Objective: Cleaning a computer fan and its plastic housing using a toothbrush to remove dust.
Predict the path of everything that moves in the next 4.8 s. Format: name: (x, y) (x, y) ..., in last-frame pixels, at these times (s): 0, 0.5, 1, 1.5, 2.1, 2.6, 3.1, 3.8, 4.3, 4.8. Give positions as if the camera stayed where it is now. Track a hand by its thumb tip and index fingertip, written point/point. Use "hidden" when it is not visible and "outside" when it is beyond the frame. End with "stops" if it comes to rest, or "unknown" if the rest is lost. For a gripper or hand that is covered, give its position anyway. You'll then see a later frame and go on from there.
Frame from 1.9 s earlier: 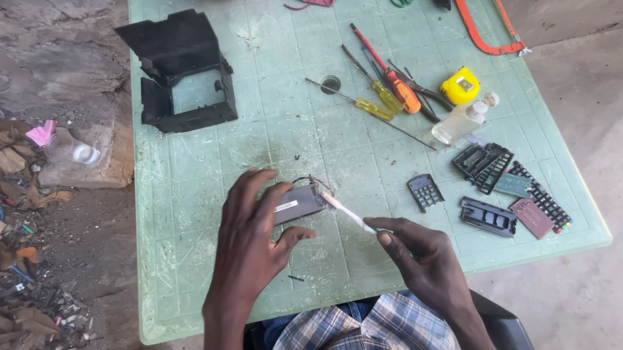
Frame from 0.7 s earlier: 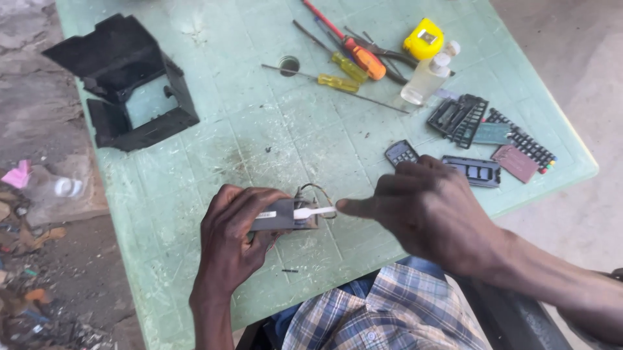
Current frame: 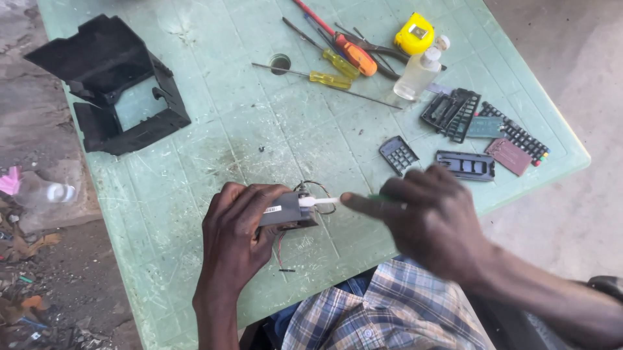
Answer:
white and green toothbrush: (347, 200) (351, 203) (352, 208) (364, 217) (353, 192) (359, 207) (345, 204) (360, 211) (404, 188) (410, 192)
left hand: (285, 220)/(291, 193) (279, 225)/(294, 197) (263, 225)/(293, 189) (261, 221)/(291, 188) (260, 219)/(289, 181) (262, 222)/(293, 185) (269, 218)/(291, 183) (267, 233)/(298, 197) (274, 225)/(291, 202) (252, 232)/(263, 198)
right hand: (387, 193)/(346, 199) (376, 195)/(349, 200) (387, 212)/(351, 209) (397, 217)/(371, 215) (398, 198)/(353, 195) (388, 211)/(364, 204) (373, 210)/(345, 201) (371, 211)/(352, 207) (437, 194)/(411, 195) (443, 207)/(422, 189)

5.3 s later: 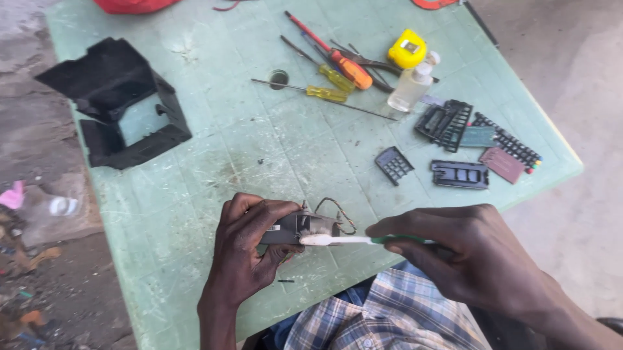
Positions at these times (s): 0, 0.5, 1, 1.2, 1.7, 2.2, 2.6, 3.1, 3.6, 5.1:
black computer fan with wires: (290, 229) (304, 226) (310, 225) (310, 226) (307, 222) (297, 214) (296, 203) stops
white and green toothbrush: (366, 240) (374, 231) (386, 229) (378, 232) (385, 215) (454, 187) (394, 174) (397, 184) (415, 189) (416, 179)
left hand: (304, 243)/(300, 208) (325, 233)/(326, 202) (308, 232)/(327, 202) (326, 230)/(326, 203) (310, 229)/(323, 198) (317, 221)/(311, 195) (310, 213)/(311, 185) (315, 205)/(307, 181) (312, 210)/(307, 185) (294, 221)/(306, 187)
right hand: (395, 244)/(372, 233) (391, 235)/(375, 226) (407, 235)/(397, 222) (399, 240)/(385, 229) (404, 222)/(393, 214) (472, 196)/(468, 185) (398, 182)/(395, 176) (410, 186)/(409, 179) (432, 195)/(426, 186) (426, 201)/(415, 188)

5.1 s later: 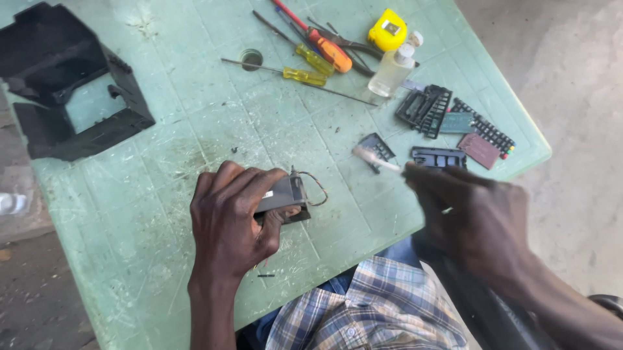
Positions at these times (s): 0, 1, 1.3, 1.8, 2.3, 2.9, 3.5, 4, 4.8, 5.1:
black computer fan with wires: (274, 198) (283, 201) (278, 202) (280, 201) (282, 200) (282, 201) (281, 201) (281, 200) (279, 201) (277, 214)
white and green toothbrush: (399, 169) (369, 187) (372, 204) (352, 195) (358, 180) (352, 193) (348, 190) (357, 195) (390, 184) (388, 170)
left hand: (272, 217)/(284, 179) (277, 218)/(290, 179) (283, 212)/(289, 183) (279, 216)/(289, 180) (275, 215)/(290, 177) (280, 215)/(291, 179) (285, 210)/(290, 180) (274, 217)/(287, 178) (281, 212)/(288, 181) (294, 215)/(289, 192)
right hand: (410, 192)/(398, 179) (387, 192)/(378, 182) (390, 214)/(380, 199) (367, 199)/(354, 194) (379, 179)/(366, 180) (367, 198)/(358, 188) (363, 194)/(350, 186) (366, 205)/(357, 201) (408, 199)/(396, 193) (402, 188)/(393, 184)

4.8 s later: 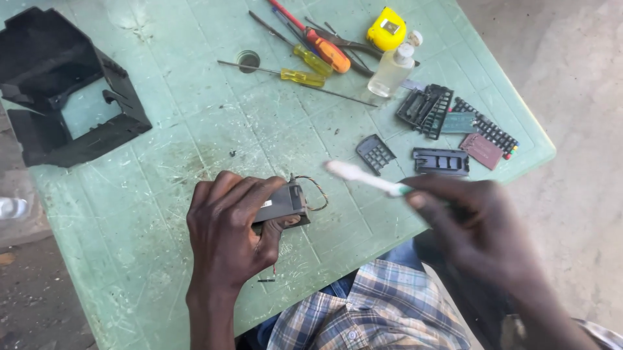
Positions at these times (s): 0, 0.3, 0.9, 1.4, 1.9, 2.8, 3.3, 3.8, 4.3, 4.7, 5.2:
black computer fan with wires: (274, 206) (272, 219) (268, 225) (253, 221) (248, 216) (316, 151) (305, 163) (277, 211) (272, 203) (276, 206) (271, 197)
white and green toothbrush: (387, 186) (385, 172) (395, 146) (362, 184) (312, 188) (403, 116) (350, 149) (290, 216) (296, 242) (306, 220) (326, 186)
left hand: (276, 217)/(283, 186) (289, 220)/(284, 196) (289, 230)/(283, 205) (240, 245)/(238, 195) (274, 232)/(262, 184) (320, 254)/(254, 199) (294, 276)/(301, 264) (257, 285)/(221, 231) (277, 236)/(252, 204) (281, 239)/(253, 205) (276, 234)/(251, 199)
right hand: (406, 202)/(394, 195) (400, 190)/(390, 186) (407, 159)/(403, 154) (385, 203)/(361, 198) (315, 236)/(313, 181) (343, 189)/(350, 162) (288, 214)/(316, 173) (264, 265)/(287, 251) (341, 247)/(313, 230) (334, 242)/(311, 229) (360, 214)/(349, 210)

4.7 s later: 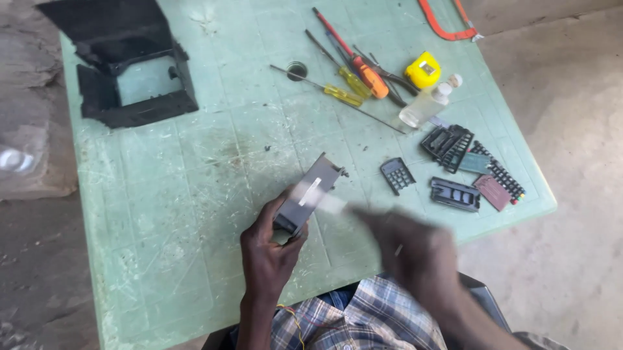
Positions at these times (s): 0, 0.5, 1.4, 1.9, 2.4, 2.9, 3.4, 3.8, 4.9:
black computer fan with wires: (309, 194) (305, 185) (308, 184) (284, 166) (296, 180) (298, 168) (300, 165) (303, 164) (292, 151)
white and green toothbrush: (344, 208) (368, 180) (369, 170) (370, 182) (314, 197) (358, 237) (340, 226) (344, 221) (331, 228)
left hand: (306, 227)/(289, 189) (303, 221)/(288, 183) (304, 213)/(291, 173) (299, 186)/(260, 166) (229, 178)/(266, 167) (273, 169)/(279, 159) (284, 172)/(289, 165) (286, 171)/(294, 164) (269, 159)/(278, 152)
right hand: (365, 232)/(347, 216) (395, 210)/(385, 205) (386, 193)/(371, 178) (379, 203)/(378, 178) (324, 209)/(318, 197) (378, 249)/(368, 238) (353, 238)/(343, 225) (362, 234)/(348, 218) (347, 236)/(328, 238)

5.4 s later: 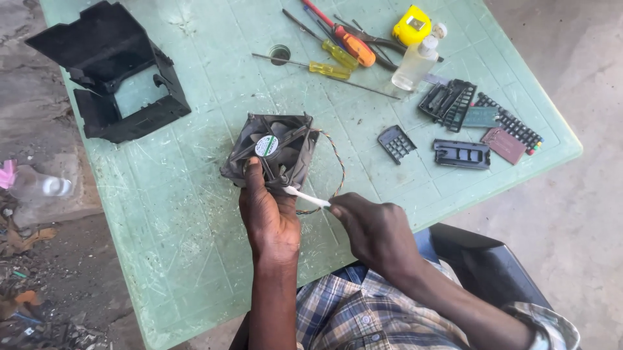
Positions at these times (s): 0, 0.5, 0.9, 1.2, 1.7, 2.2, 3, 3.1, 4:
black computer fan with wires: (271, 153) (269, 151) (273, 152) (272, 152) (273, 158) (266, 159) (252, 158) (252, 169) (239, 167)
white and green toothbrush: (326, 204) (321, 204) (332, 205) (319, 211) (327, 211) (319, 207) (307, 214) (333, 245) (316, 224)
left hand: (254, 155)/(263, 155) (253, 154)/(262, 150) (256, 159)/(263, 149) (249, 159)/(258, 149) (255, 165)/(261, 154) (249, 167)/(254, 156) (231, 171)/(241, 157) (225, 174)/(235, 160) (220, 177)/(233, 163)
right hand: (338, 209)/(331, 216) (331, 214)/(322, 213) (350, 213)/(334, 214) (336, 213)/(323, 213) (336, 218)/(338, 220) (331, 221)/(322, 209) (324, 226)/(316, 221) (342, 232)/(332, 231) (339, 235)/(320, 223)

